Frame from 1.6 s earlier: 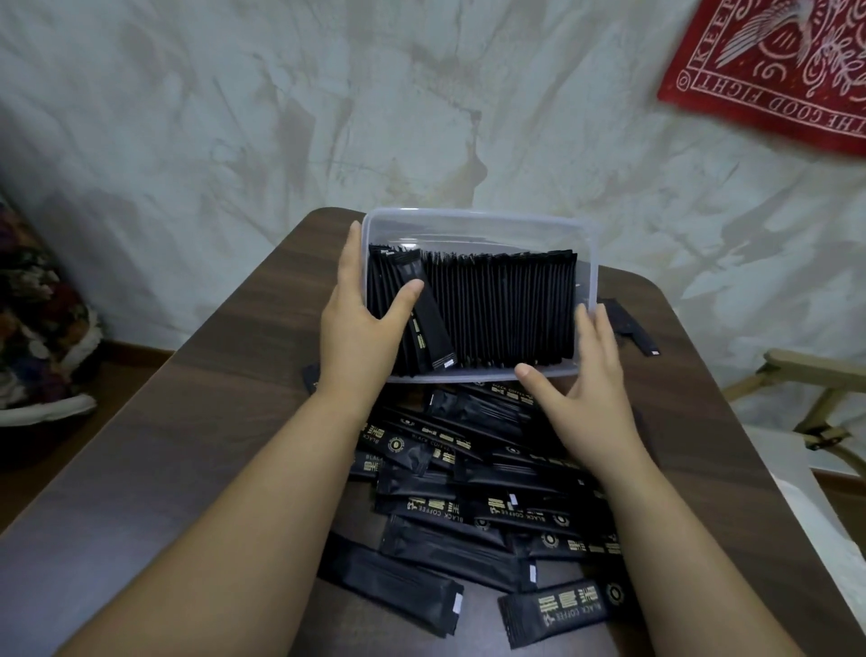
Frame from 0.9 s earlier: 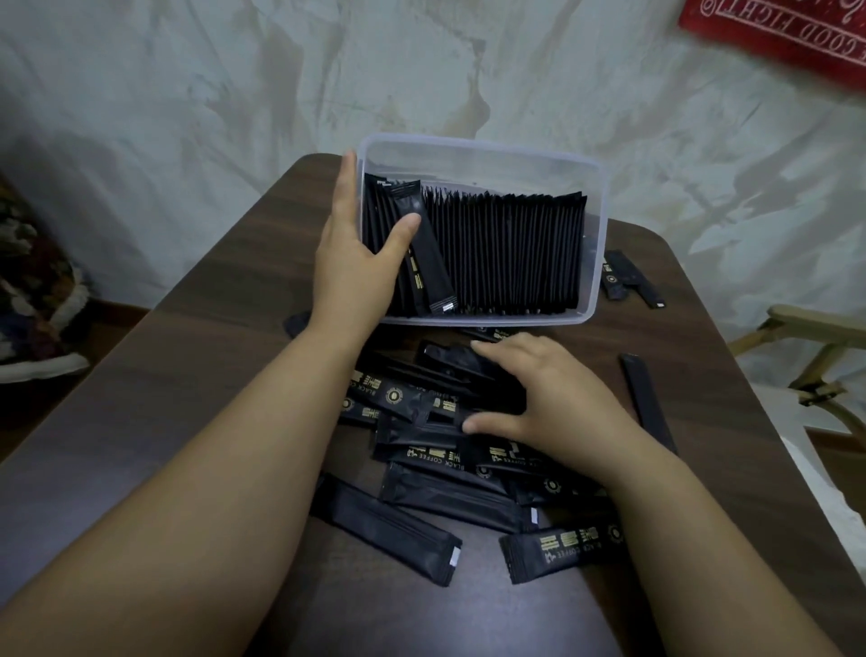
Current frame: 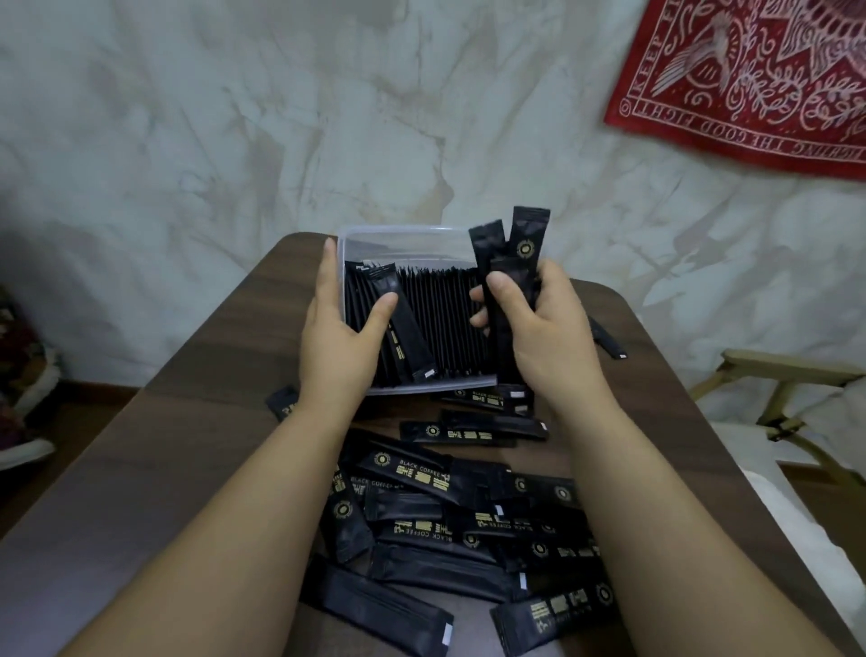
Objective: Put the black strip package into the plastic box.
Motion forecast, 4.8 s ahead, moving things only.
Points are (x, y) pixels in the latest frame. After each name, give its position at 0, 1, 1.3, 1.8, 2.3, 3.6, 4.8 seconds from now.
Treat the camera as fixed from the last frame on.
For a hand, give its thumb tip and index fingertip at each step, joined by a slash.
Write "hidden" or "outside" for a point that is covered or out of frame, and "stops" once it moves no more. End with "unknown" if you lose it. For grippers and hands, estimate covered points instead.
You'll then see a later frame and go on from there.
clear plastic box: (440, 309) (456, 307) (458, 309) (453, 308) (455, 308) (458, 310) (465, 309)
bunch of black coffee sachets: (510, 284) (441, 301) (439, 300) (427, 306) (436, 308) (434, 317) (425, 315)
left hand: (388, 292)/(321, 234) (370, 294)/(326, 236) (375, 298)/(333, 242) (389, 300)/(325, 242) (389, 301)/(327, 242) (390, 302)/(331, 239) (387, 301)/(348, 243)
right hand: (491, 273)/(493, 270) (408, 312)/(424, 295) (403, 308)/(426, 286) (409, 308)/(430, 264) (417, 301)/(429, 273) (418, 310)/(431, 283) (393, 321)/(428, 286)

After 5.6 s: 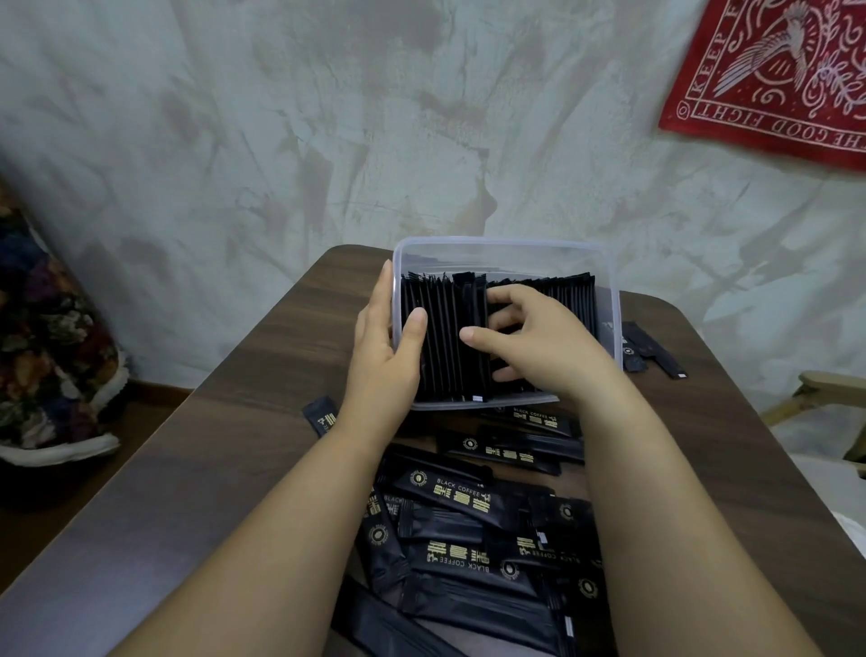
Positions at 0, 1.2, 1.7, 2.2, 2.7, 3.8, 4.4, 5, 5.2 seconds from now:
clear plastic box: (506, 321) (499, 323) (506, 329) (504, 328) (501, 329) (487, 333) (483, 330) stops
bunch of black coffee sachets: (647, 348) (647, 348) (647, 348) (647, 348) (647, 348) (647, 348) (627, 340) (628, 409) (615, 427)
left hand: (424, 306)/(388, 252) (411, 304)/(383, 257) (438, 314)/(400, 271) (449, 323)/(399, 264) (464, 325)/(391, 255) (456, 323)/(380, 259) (449, 318)/(381, 258) stops
right hand: (459, 325)/(476, 290) (448, 334)/(473, 316) (444, 355)/(467, 331) (459, 353)/(473, 328) (450, 369)/(465, 335) (524, 362)/(520, 337) (619, 359)/(633, 333) (621, 426)/(627, 375) (615, 452)/(598, 404)

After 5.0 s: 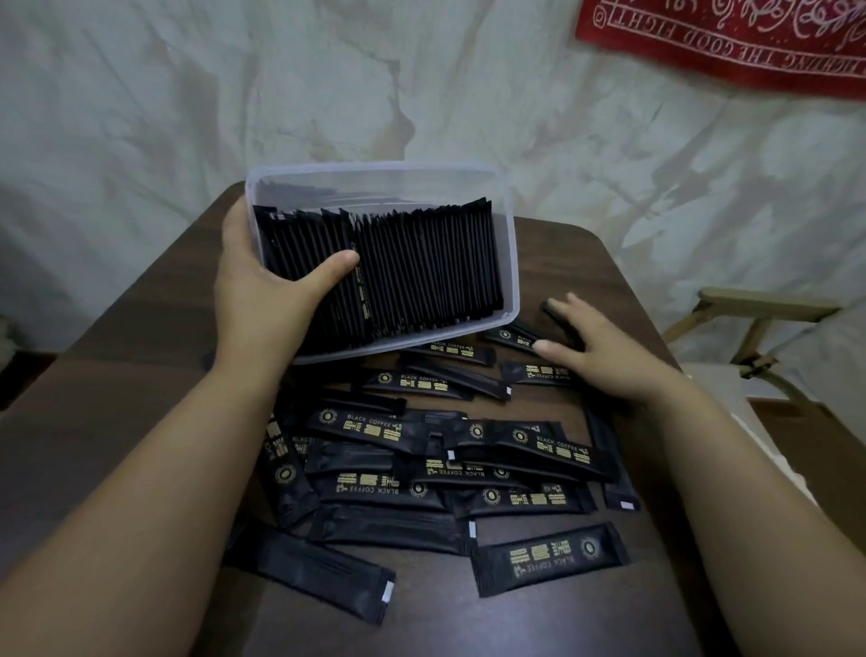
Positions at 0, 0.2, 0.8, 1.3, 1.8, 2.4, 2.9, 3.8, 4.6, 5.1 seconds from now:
bunch of black coffee sachets: (539, 332) (526, 349) (480, 391) (492, 370) (452, 244) (398, 251) (411, 257) (396, 271) (378, 278) hidden
right hand: (533, 349)/(541, 300) (527, 374)/(514, 331) (466, 413)/(493, 363) (489, 382)/(482, 367) (441, 244)/(435, 227) (376, 254)/(376, 253) (392, 236)/(387, 235) (374, 255)/(392, 238) (376, 270)/(381, 269) (404, 285)/(414, 282)

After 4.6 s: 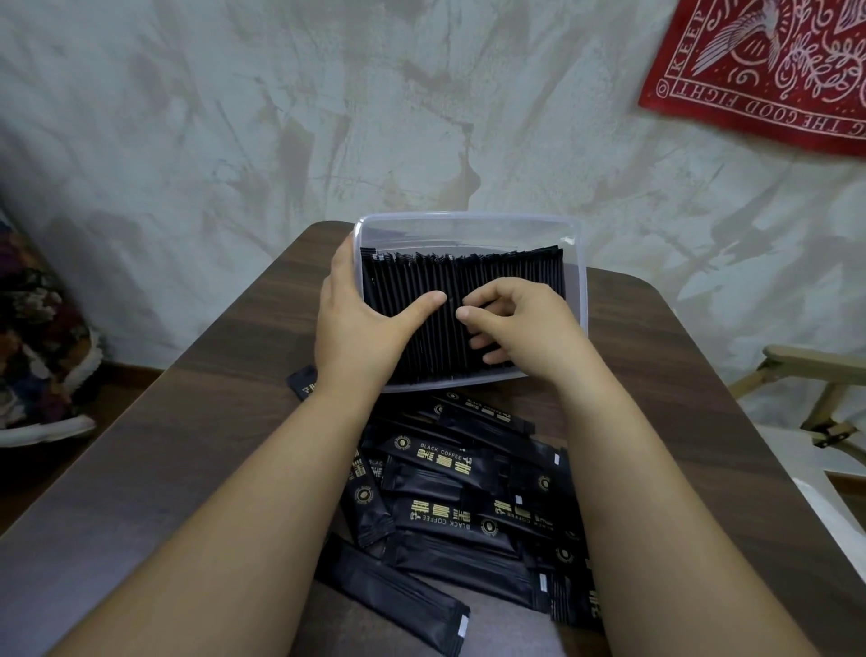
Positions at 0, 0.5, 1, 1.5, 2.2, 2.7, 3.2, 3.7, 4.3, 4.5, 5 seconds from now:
bunch of black coffee sachets: (478, 417) (478, 417) (464, 423) (489, 436) (532, 306) (509, 266) (485, 275) (481, 272) (481, 304) (477, 305) (468, 314)
right hand: (456, 307)/(461, 305) (486, 322)/(494, 319) (431, 506)/(435, 400) (456, 459)/(453, 421) (541, 325)/(541, 306) (519, 297)/(513, 289) (484, 298)/(490, 266) (473, 281)/(495, 246) (470, 292)/(484, 265) (471, 290)/(484, 264) (466, 282)/(478, 269)

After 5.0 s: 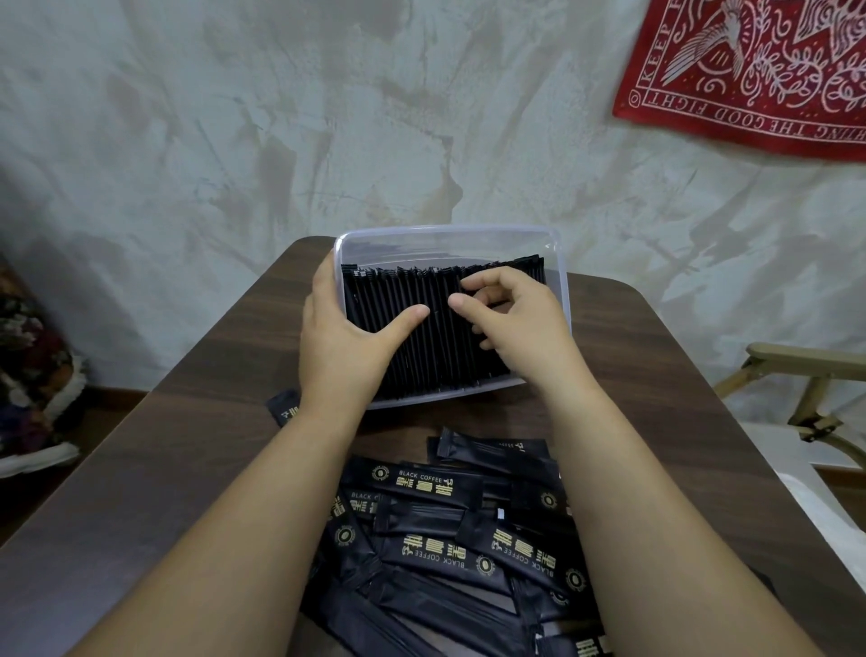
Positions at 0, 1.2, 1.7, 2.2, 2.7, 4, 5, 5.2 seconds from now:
left hand: (420, 304)/(342, 240) (420, 303)/(342, 241) (419, 303)/(341, 242) (422, 302)/(339, 238) (402, 284)/(330, 240) (458, 387)/(452, 295) (459, 386)/(458, 285) (460, 387)/(459, 285)
right hand: (449, 294)/(460, 282) (440, 321)/(453, 297) (428, 314)/(455, 295) (439, 331)/(456, 304) (439, 406)/(446, 304) (459, 387)/(450, 316) (469, 505)/(465, 428) (477, 497)/(479, 470)

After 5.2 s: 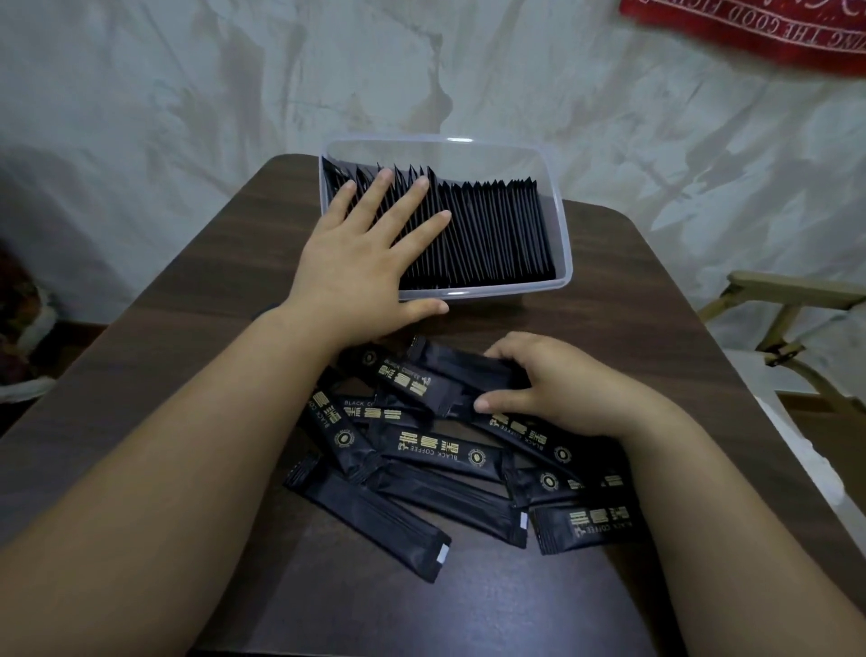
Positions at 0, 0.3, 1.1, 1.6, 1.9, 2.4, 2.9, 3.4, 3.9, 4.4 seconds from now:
bunch of black coffee sachets: (476, 367) (515, 330) (472, 227) (472, 224) (488, 227) (467, 228) (459, 237) (463, 236) hidden hidden
left hand: (451, 299)/(451, 194) (450, 298)/(449, 195) (447, 296)/(435, 208) (446, 298)/(434, 213) (449, 295)/(438, 207) (445, 298)/(432, 215) (445, 301)/(437, 217) (467, 301)/(477, 187) (464, 300)/(470, 190) (467, 302)/(471, 193)
right hand: (467, 403)/(470, 378) (508, 353)/(507, 339) (456, 212)/(471, 172) (462, 206)/(457, 193) (496, 185)/(486, 185) (472, 201)/(454, 218) (462, 285)/(460, 229) (466, 302)/(460, 227) (483, 296)/(468, 239) (541, 476)/(553, 354)

